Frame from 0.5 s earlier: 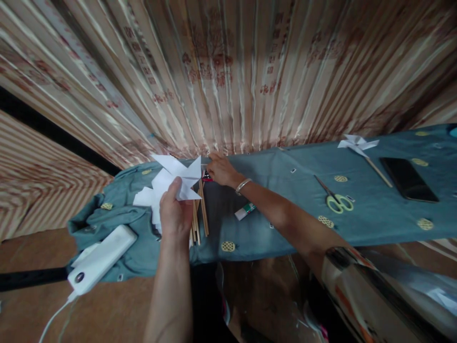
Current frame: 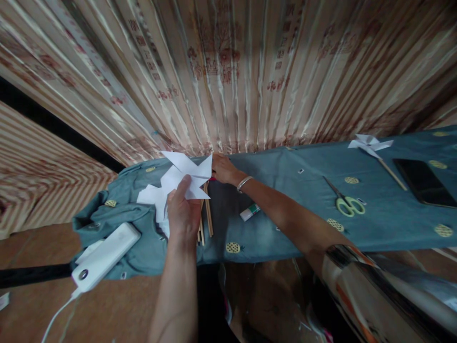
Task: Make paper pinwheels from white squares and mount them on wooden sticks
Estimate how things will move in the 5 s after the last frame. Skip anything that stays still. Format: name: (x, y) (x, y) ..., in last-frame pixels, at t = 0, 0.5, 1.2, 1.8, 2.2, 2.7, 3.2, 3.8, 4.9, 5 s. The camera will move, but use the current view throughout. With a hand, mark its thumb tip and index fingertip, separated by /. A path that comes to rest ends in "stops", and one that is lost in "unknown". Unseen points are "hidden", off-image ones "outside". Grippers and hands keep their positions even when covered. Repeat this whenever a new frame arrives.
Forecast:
white paper pinwheel: (187, 175) (187, 176) (229, 176) (268, 180) (278, 184) (282, 187) (285, 190) (300, 195) (301, 198) (301, 199)
metal thumbtack: hidden hidden hidden hidden hidden hidden (315, 200) (307, 203) stops
left hand: (189, 175)/(183, 164) (190, 175)/(185, 166) (233, 176)/(228, 174) (274, 180)/(266, 180) (283, 185)/(276, 185) (289, 188)/(281, 187) (291, 192)/(284, 192) (311, 199)/(303, 203) stops
right hand: (211, 172)/(209, 172) (212, 171)/(210, 173) (290, 198)/(286, 199) (294, 198)/(290, 201) (295, 203)/(292, 206) (297, 206)/(293, 207) (315, 202)/(315, 203) (310, 206)/(311, 208) stops

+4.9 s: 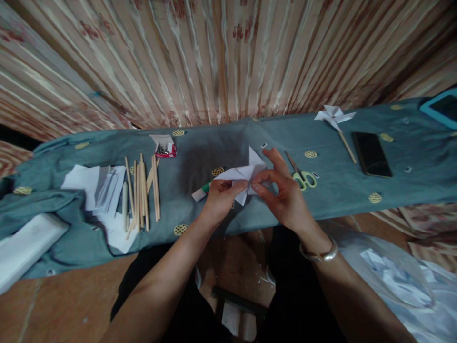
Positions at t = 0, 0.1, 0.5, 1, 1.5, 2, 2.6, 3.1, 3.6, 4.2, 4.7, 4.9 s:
right hand: (253, 186)/(253, 188) (253, 186)/(253, 188) (252, 186)/(253, 188) (252, 187)/(252, 188) (251, 187)/(251, 188) (252, 186)/(252, 187) (254, 181)/(262, 159) (251, 189)/(249, 183) stops

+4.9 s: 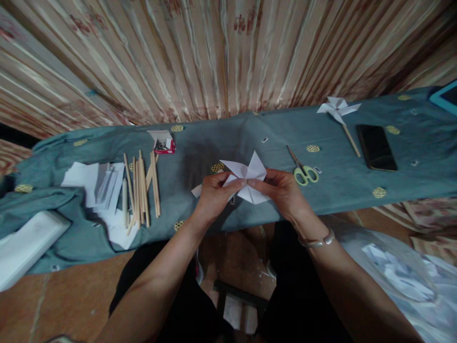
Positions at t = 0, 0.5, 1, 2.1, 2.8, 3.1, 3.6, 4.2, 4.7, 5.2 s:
white paper pinwheel: (246, 180) (246, 179) (245, 179) (243, 179) (248, 176) (253, 176) (253, 180) (252, 179) (254, 179) (261, 180)
metal thumbtack: hidden hidden hidden hidden (248, 177) (254, 177) (254, 181) (253, 180) (254, 180) (262, 181)
left hand: (248, 181)/(244, 184) (247, 180)/(244, 181) (247, 180)/(242, 184) (247, 183)/(244, 176) (242, 179)/(240, 173) (230, 175)/(230, 173) (199, 178)/(203, 176) (161, 179)/(156, 165) (154, 177)/(151, 167) (155, 178)/(158, 170)
right hand: (248, 182)/(247, 180) (247, 181)/(247, 179) (246, 182)/(247, 179) (246, 182)/(245, 178) (250, 179)/(250, 174) (256, 179)/(255, 174) (256, 183)/(256, 178) (254, 182)/(255, 178) (256, 182)/(256, 178) (265, 184)/(264, 179)

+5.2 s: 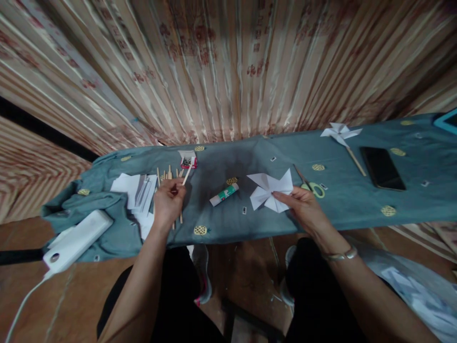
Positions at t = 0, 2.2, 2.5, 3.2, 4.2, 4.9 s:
white paper pinwheel: (271, 191) (251, 235) (254, 227) (253, 219) stops
wooden stick: (180, 190) (261, 259) (260, 251) hidden (259, 247) (259, 249)
left hand: (184, 187)/(185, 181) (266, 257)/(265, 254) (260, 237)/(259, 254) unknown
right hand: (274, 195)/(273, 191) (258, 238)/(255, 235) (260, 225)/(260, 227) (264, 220)/(256, 217) (265, 216)/(258, 216) (260, 216)/(259, 217)

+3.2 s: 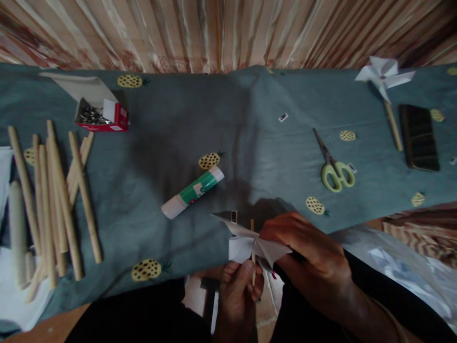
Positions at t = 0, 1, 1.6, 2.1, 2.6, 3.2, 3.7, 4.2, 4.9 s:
white paper pinwheel: (251, 244) (250, 239) (248, 237) (247, 232) (247, 232) (246, 230) (248, 236) (252, 247) (250, 243)
wooden stick: hidden (254, 274) (254, 271) (256, 286) (264, 322) (264, 322) (273, 333) outside (265, 342)
right hand: (270, 243)/(258, 244) (271, 235)/(260, 238) (262, 234)/(260, 239) (258, 227)/(255, 230) (251, 224)/(252, 226) (248, 226)/(251, 220) (250, 225)/(254, 219) (254, 236)/(258, 232) (254, 234)/(262, 235)

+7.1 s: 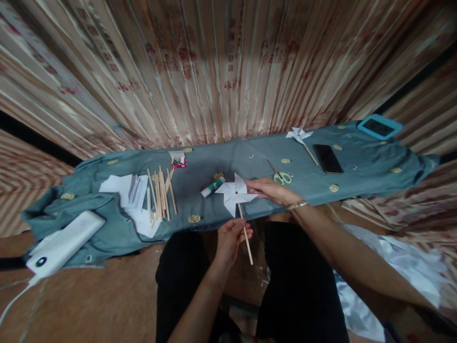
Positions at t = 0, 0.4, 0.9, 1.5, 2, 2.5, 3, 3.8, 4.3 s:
white paper pinwheel: (236, 193) (246, 163) (253, 163) (256, 164) (256, 165) stops
wooden stick: (246, 233) (248, 200) (247, 195) (248, 194) (249, 196) (249, 198) (247, 199) (245, 193) (244, 193)
metal thumbtack: (236, 193) (246, 163) (253, 163) (256, 164) hidden hidden hidden hidden hidden
left hand: (249, 218)/(246, 221) (255, 188)/(251, 192) (256, 186)/(251, 189) (257, 187)/(251, 189) (257, 189)/(252, 191) (256, 192)/(253, 194) (258, 186)/(257, 190) (255, 182)/(253, 193) (253, 182)/(251, 193)
right hand: (242, 182)/(244, 193) (262, 165)/(257, 175) (264, 163)/(263, 168) (262, 163)/(264, 168) (259, 166)/(258, 164) (258, 166)/(257, 167) (259, 166)/(258, 166) (255, 170)/(256, 168) (254, 169)/(255, 168)

